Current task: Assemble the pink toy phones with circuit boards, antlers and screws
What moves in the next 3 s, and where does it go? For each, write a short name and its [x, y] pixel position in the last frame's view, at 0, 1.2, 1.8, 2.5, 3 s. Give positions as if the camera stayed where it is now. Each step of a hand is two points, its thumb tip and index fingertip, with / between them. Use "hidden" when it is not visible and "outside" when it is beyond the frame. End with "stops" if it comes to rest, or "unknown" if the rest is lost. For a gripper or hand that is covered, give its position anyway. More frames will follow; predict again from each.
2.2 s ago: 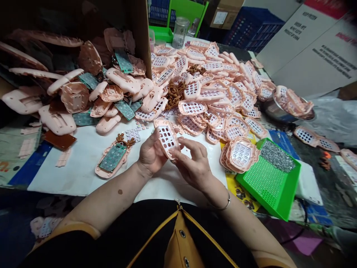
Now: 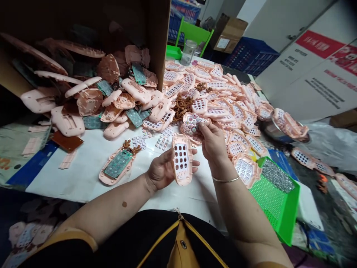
pink toy phone front shell: [182, 159] [188, 156] [247, 160] [252, 168] [255, 174]
white rubber keypad: [192, 124] [189, 158] [247, 159] [251, 167] [255, 174]
pink toy phone front shell: [200, 121] [200, 121] [200, 121] [200, 121] [216, 119]
left hand: [173, 149]/[190, 146] [176, 144]/[185, 146] [182, 145]/[191, 143] [184, 145]/[187, 144] [184, 146]/[178, 137]
right hand: [198, 122]/[196, 128] [183, 174]/[183, 159] [231, 168]/[224, 153] [213, 134]/[211, 132] [186, 153]/[183, 151]

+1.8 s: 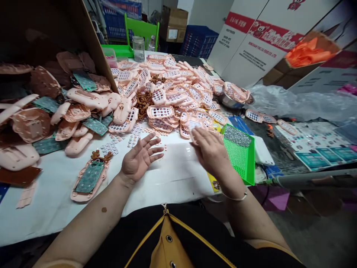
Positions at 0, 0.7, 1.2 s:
pink toy phone front shell: [195, 132] [199, 138] [203, 142]
white rubber keypad: [194, 132] [199, 137] [202, 141]
left hand: [142, 139]/[155, 135] [145, 139]/[151, 137] [144, 139]/[140, 133]
right hand: [191, 144]/[183, 134] [175, 121]/[174, 119] [154, 145]/[153, 144]

